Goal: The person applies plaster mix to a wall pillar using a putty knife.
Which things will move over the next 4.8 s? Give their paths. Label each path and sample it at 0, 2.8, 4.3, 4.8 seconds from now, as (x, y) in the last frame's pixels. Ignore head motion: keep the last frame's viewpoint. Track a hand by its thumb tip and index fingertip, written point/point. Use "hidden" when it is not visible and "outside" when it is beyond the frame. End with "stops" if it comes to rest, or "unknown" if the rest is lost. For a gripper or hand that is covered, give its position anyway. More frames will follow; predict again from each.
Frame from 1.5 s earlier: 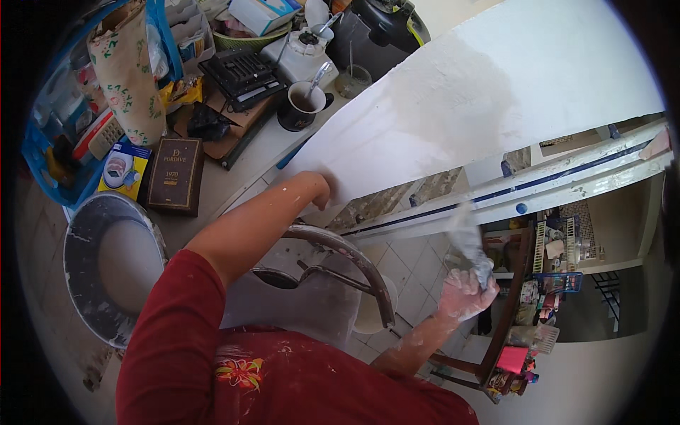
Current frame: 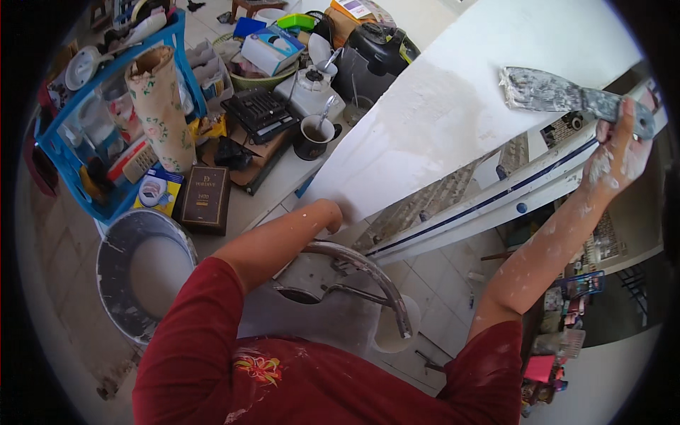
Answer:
plaster-covered metal putty knife: (574, 99) (529, 153) (392, 205) (410, 159)
right hand: (621, 99)/(625, 103) (550, 209)/(540, 201) (372, 237)/(390, 220) (393, 203)/(410, 182)

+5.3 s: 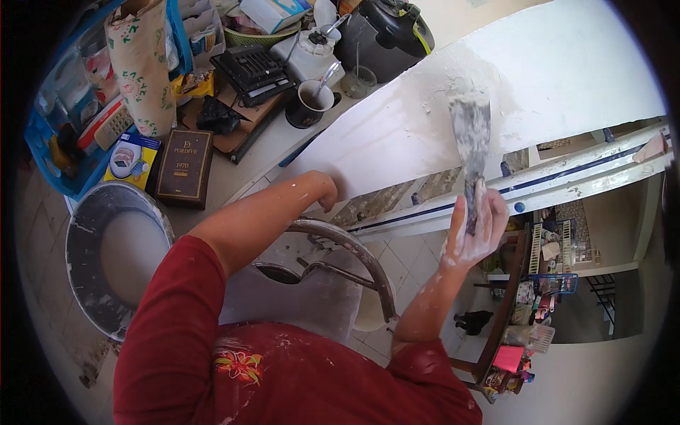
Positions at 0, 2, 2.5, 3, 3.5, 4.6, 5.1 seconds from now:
plaster-covered metal putty knife: (473, 159) (515, 202) (467, 134) (455, 146) (473, 195) (468, 133) (490, 188)
right hand: (464, 199)/(483, 189) (509, 226)/(517, 212) (472, 175)/(476, 144) (456, 186)/(461, 163) (468, 217)/(474, 199) (473, 176)/(476, 154) (494, 221)/(496, 195)

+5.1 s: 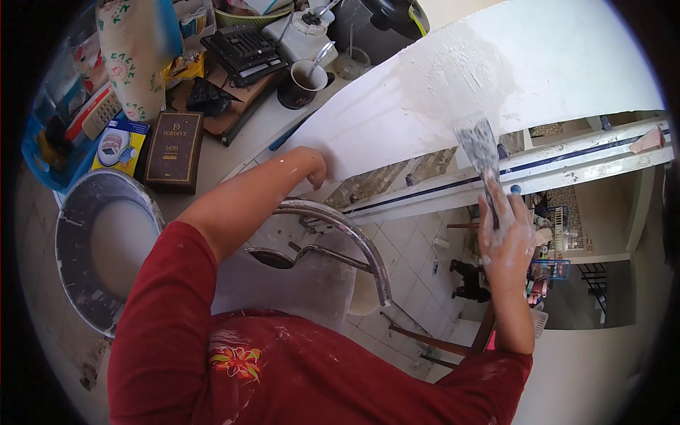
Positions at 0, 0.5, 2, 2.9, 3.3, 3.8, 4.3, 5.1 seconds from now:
plaster-covered metal putty knife: (487, 167) (470, 113) (510, 167) (508, 187) (449, 183) (356, 236) (362, 240) (416, 244)
left hand: (315, 191)/(306, 183) (312, 188)/(305, 179) (312, 192)/(306, 186) (310, 191)/(300, 182) (311, 188)/(301, 180) (301, 178)/(295, 171) (299, 168)/(304, 157) (302, 121)/(296, 100)
right hand: (491, 201)/(493, 174) (472, 147)/(479, 129) (511, 193)/(516, 182) (502, 221)/(513, 206) (439, 217)/(461, 195) (341, 266)/(375, 242) (372, 278)/(379, 251) (408, 267)/(418, 258)

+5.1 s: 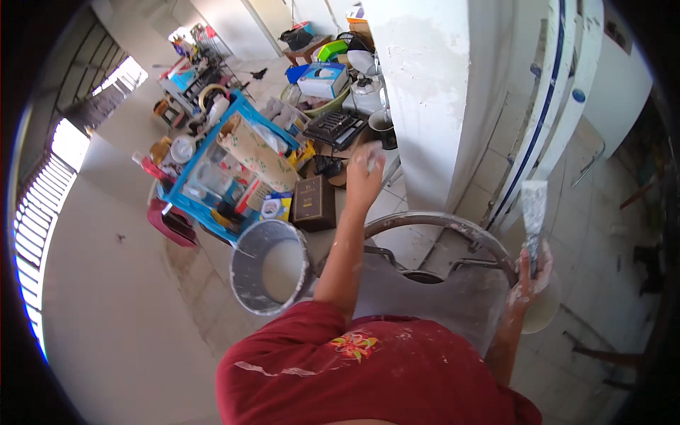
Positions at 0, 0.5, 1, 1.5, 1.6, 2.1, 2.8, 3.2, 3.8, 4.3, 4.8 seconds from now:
plaster-covered metal putty knife: (533, 225) (463, 177) (469, 86) (435, 98) (455, 89) (368, 172) (266, 269) (303, 231) (474, 107) (507, 110) (498, 102)
left hand: (382, 155)/(374, 144) (403, 201)/(396, 200) (400, 203)/(394, 204) (402, 205)/(396, 202) (402, 204)/(398, 201) (413, 200)/(408, 205) (414, 203)/(407, 214) (419, 198)/(416, 195) (417, 197)/(414, 202) (413, 212)/(409, 212) (414, 207)/(409, 209)
right hand: (529, 253)/(543, 242) (470, 219)/(489, 189) (487, 111)/(501, 101) (450, 121)/(463, 101) (457, 107)/(472, 92) (397, 195)/(407, 164) (264, 272)/(264, 259) (319, 207)/(322, 203) (497, 133)/(511, 122) (523, 134)/(538, 135) (514, 131)/(526, 130)

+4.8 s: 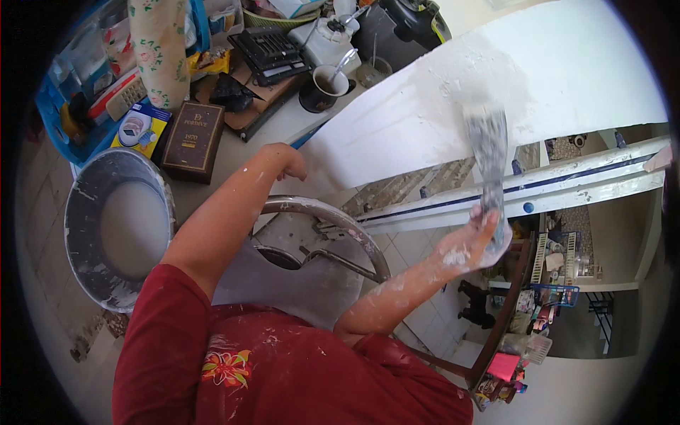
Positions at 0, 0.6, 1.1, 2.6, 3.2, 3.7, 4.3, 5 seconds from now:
plaster-covered metal putty knife: (492, 175) (532, 190) (589, 91) (508, 64) (502, 58) (614, 266) (446, 176) (472, 203)
right hand: (491, 210)/(495, 212) (582, 210)/(591, 204) (623, 97)/(634, 94) (546, 49)/(577, 34) (538, 41)/(564, 20) (572, 285)/(586, 278) (436, 208)/(460, 210) (466, 225)/(480, 234)

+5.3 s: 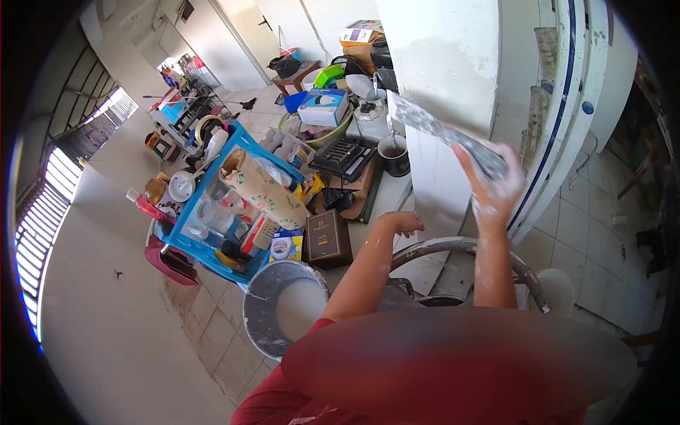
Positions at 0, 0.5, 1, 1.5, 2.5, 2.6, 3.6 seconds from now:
plaster-covered metal putty knife: (446, 134) (530, 167) (508, 132) (498, 159) (535, 154) (541, 157) (553, 209)
right hand: (465, 153)/(486, 147) (542, 188)/(558, 192) (519, 149)/(534, 150) (516, 177)/(530, 173) (548, 174)/(562, 173) (556, 180)/(569, 179) (571, 226)/(566, 226)

